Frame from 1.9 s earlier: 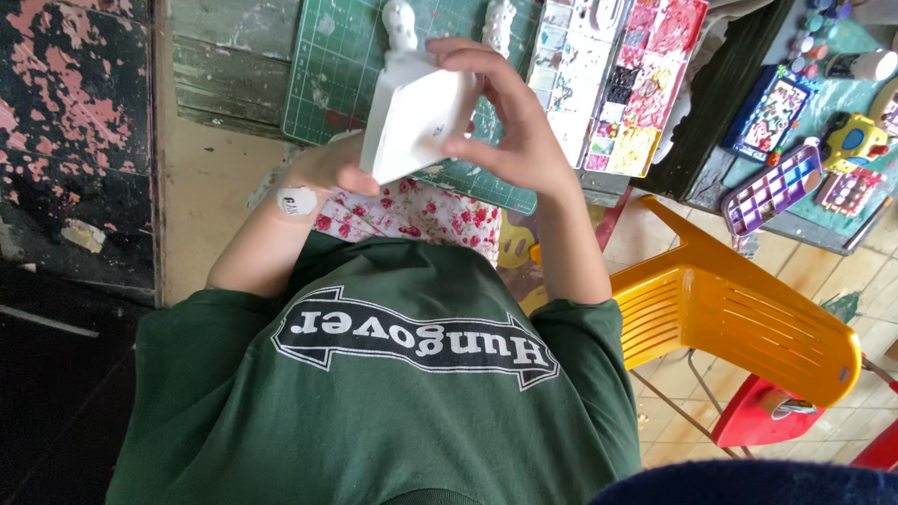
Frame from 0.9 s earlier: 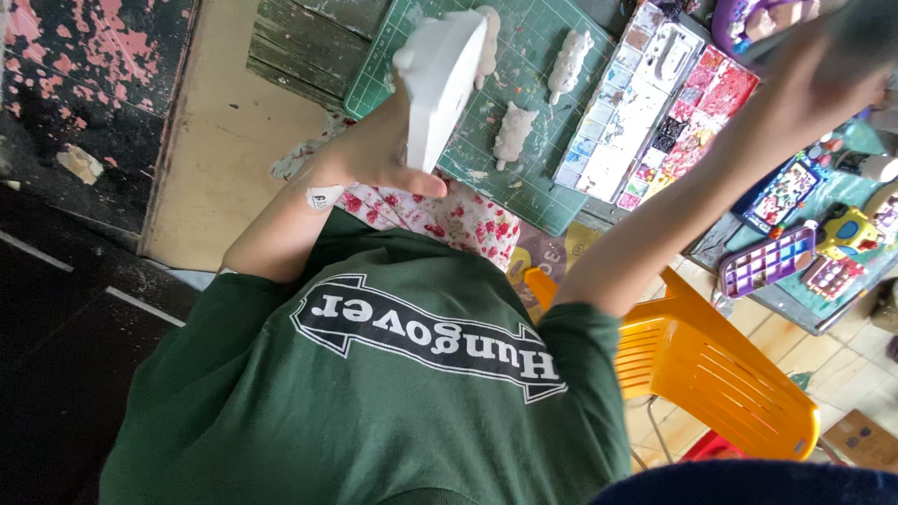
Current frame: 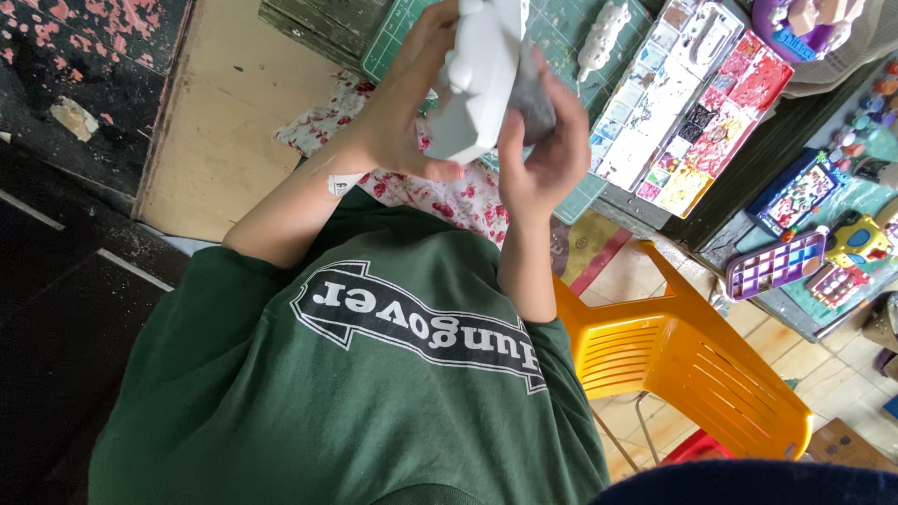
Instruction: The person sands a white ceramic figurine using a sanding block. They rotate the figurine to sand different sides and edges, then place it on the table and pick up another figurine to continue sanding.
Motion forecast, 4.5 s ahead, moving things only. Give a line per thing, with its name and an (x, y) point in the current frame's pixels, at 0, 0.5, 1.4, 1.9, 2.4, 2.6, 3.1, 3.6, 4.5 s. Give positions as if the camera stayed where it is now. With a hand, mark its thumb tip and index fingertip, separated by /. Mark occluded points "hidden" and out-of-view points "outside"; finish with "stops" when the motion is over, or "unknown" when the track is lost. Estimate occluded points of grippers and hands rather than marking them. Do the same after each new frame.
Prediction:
white ceramic tray-shaped figurine: (477, 77) (480, 90) (447, 49) (392, 30) (403, 32) (414, 32) (419, 38) (438, 42) (466, 75)
gray sandpaper piece: (530, 98) (510, 109) (496, 108) (407, 116) (457, 98) (507, 88) (535, 97) (526, 96) (524, 106)
left hand: (464, 176)/(470, 31) (466, 175)/(474, 52) (454, 120)/outside (403, 44)/outside (339, 14)/outside (378, 33)/outside (473, 87)/(486, 63) (467, 96)/outside (463, 155)/(434, 11)
right hand: (513, 117)/(547, 82) (511, 146)/(507, 129) (520, 126)/(519, 109) (451, 137)/(444, 126) (449, 107)/(469, 75) (500, 96)/(534, 56) (528, 110)/(562, 77) (521, 111)/(547, 83) (523, 106)/(555, 71)

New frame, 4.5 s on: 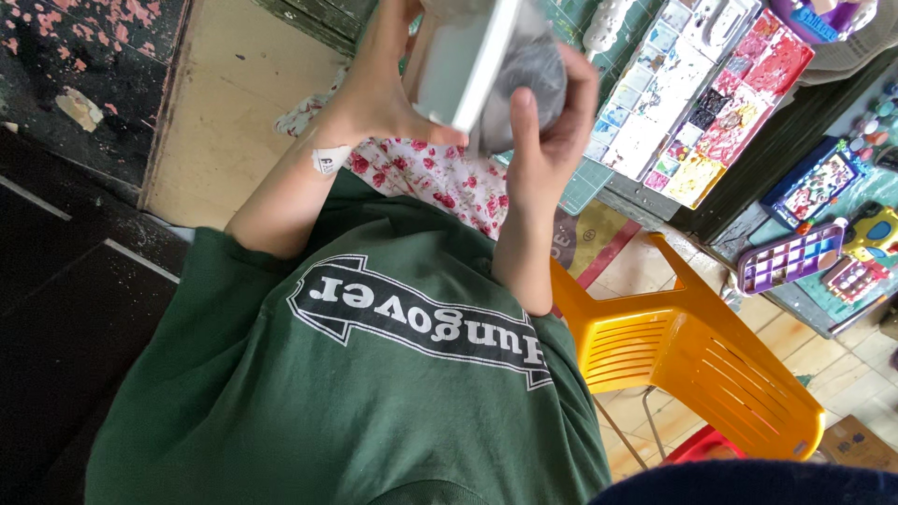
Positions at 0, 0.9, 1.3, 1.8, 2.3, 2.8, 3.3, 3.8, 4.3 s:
white ceramic tray-shaped figurine: (466, 59) (483, 55) (485, 53) (415, 16) (438, 42) (434, 61) (438, 70) (446, 60) (446, 34)
gray sandpaper piece: (526, 91) (535, 104) (531, 96) (485, 90) (511, 61) (497, 80) (465, 61) (453, 80) (457, 87)
left hand: (463, 143)/outside (481, 141)/outside (489, 136)/outside (421, 57)/outside outside outside (416, 33)/(474, 22) outside/(489, 12) outside
right hand: (525, 91)/(558, 53) (530, 125)/(526, 94) (531, 124)/(529, 82) (509, 112)/(513, 86) (514, 67)/(541, 27) (503, 89)/(523, 51) (474, 84)/(462, 61) (448, 107)/(438, 99) (456, 109)/(445, 101)

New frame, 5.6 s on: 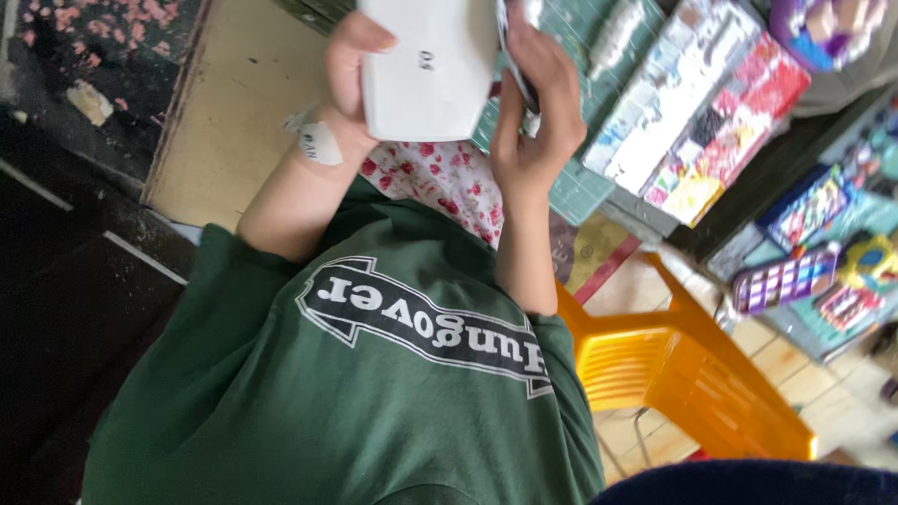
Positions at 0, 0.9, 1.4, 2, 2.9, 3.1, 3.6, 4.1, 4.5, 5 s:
white ceramic tray-shaped figurine: (428, 63) (465, 68) (453, 76) (452, 82) (450, 89) (434, 68) (491, 96) (514, 95) (527, 100) (517, 58)
gray sandpaper piece: (515, 63) (538, 142) (547, 100) (533, 132) (515, 98) (466, 146) (567, 117) (557, 84) (570, 87) (531, 108)
left hand: (380, 37)/(473, 2) (490, 120)/(524, 84) (485, 99)/(474, 85) unknown
right hand: (519, 70)/(523, 44) (534, 155)/(560, 136) (527, 132)/(545, 99) (543, 141)/(566, 113) (535, 134)/(518, 111) (503, 164)/(486, 159) (571, 122)/(587, 88) (562, 118)/(559, 81) (554, 130)/(548, 100) (531, 126)/(539, 97)

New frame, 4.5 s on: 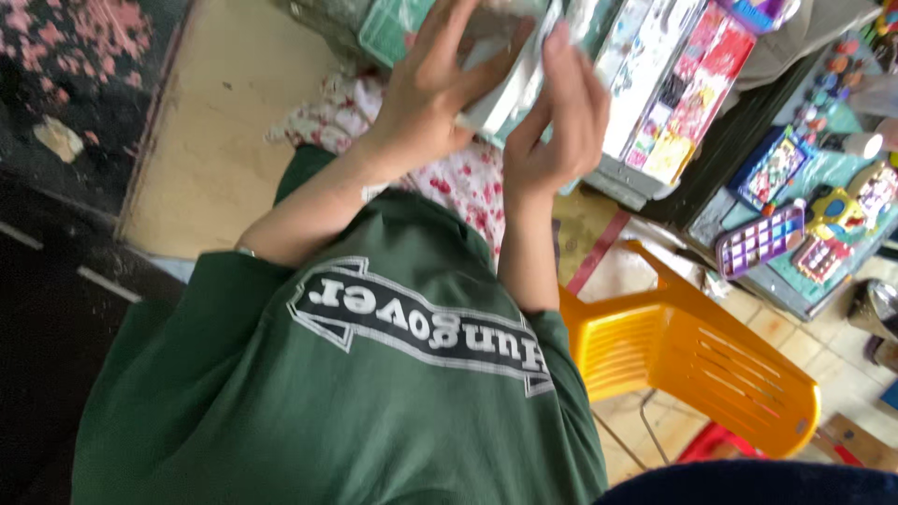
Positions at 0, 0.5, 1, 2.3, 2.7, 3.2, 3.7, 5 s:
white ceramic tray-shaped figurine: (508, 73) (494, 36) (491, 49) (474, 82) (486, 67) (458, 70) (447, 83) (427, 82)
gray sandpaper piece: (549, 49) (513, 79) (541, 56) (519, 159) (506, 145) (497, 121) (524, 87) (474, 132)
left hand: (489, 88)/(512, 23) (485, 73)/(507, 32) (481, 76)/(497, 29) (441, 101)/(441, 13) (423, 70)/(443, 29) (407, 24)/(431, 13) (406, 25)/(422, 38) (360, 56)/(412, 44)
right hand: (537, 95)/(530, 62) (514, 98)/(520, 65) (530, 89)/(526, 57) (561, 72)/(548, 65) (579, 75)/(551, 64) (471, 138)/(495, 88) (523, 98)/(538, 73) (473, 138)/(478, 115)

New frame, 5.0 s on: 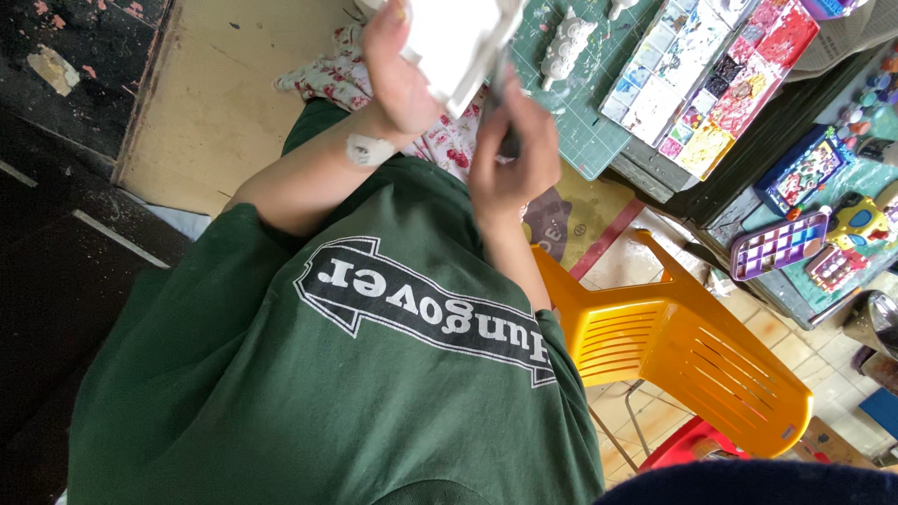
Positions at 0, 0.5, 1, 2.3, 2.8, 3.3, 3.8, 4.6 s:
white ceramic tray-shaped figurine: (456, 39) (462, 28) (489, 22) (530, 57) (527, 58) (548, 26) (579, 10) (570, 11)
gray sandpaper piece: (502, 101) (510, 97) (584, 98) (603, 104) (613, 94) (604, 71) (600, 58) (627, 97)
left hand: (385, 2)/outside (417, 4)/outside outside outside outside/(553, 19) outside (541, 41)/outside (538, 38)/outside
right hand: (499, 108)/(509, 83) (519, 99)/(533, 76) (591, 106)/(631, 77) (636, 88)/(641, 24) (646, 77)/(660, 24) (611, 71)/(644, 29) (597, 58)/(633, 19) (630, 86)/(658, 53)

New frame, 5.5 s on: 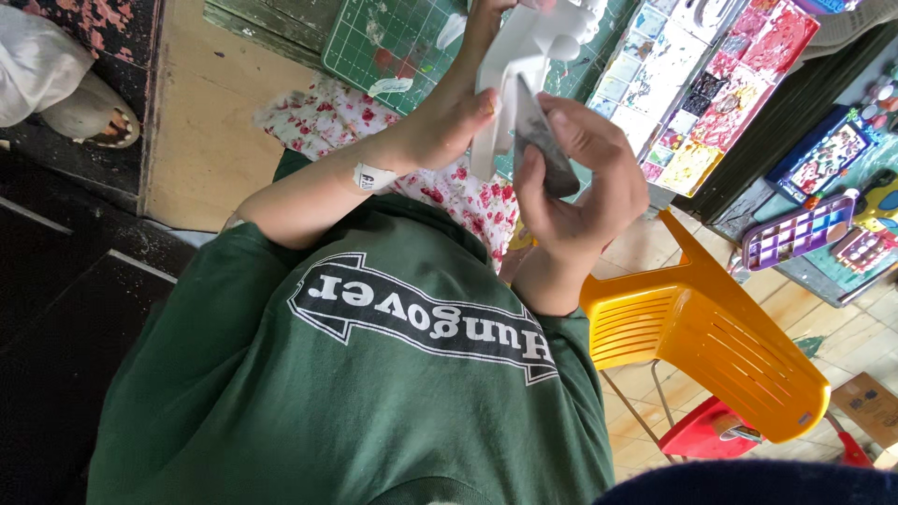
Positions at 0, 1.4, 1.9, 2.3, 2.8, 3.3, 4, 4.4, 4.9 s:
white ceramic tray-shaped figurine: (522, 70) (495, 75) (494, 89) (489, 96) (467, 86) (465, 102) (490, 131) (487, 133) (460, 116)
gray sandpaper piece: (543, 137) (615, 154) (614, 118) (595, 107) (639, 124) (588, 138) (583, 151) (647, 137) (571, 140)
left hand: (490, 109)/(517, 2) (430, 49)/(529, 43) (398, 27)/(529, 29) (398, 25)/(528, 27) (362, 12)/(520, 10) (364, 53)/(512, 33) (414, 175)/(541, 78) (416, 174)/(539, 66) (353, 75)/(511, 36)
right hand: (538, 136)/(561, 118) (625, 140)/(657, 115) (614, 109)/(635, 84) (599, 105)/(599, 92) (648, 113)/(663, 95) (599, 116)/(618, 97) (602, 122)/(623, 103) (669, 107)/(697, 88) (595, 119)/(618, 113)

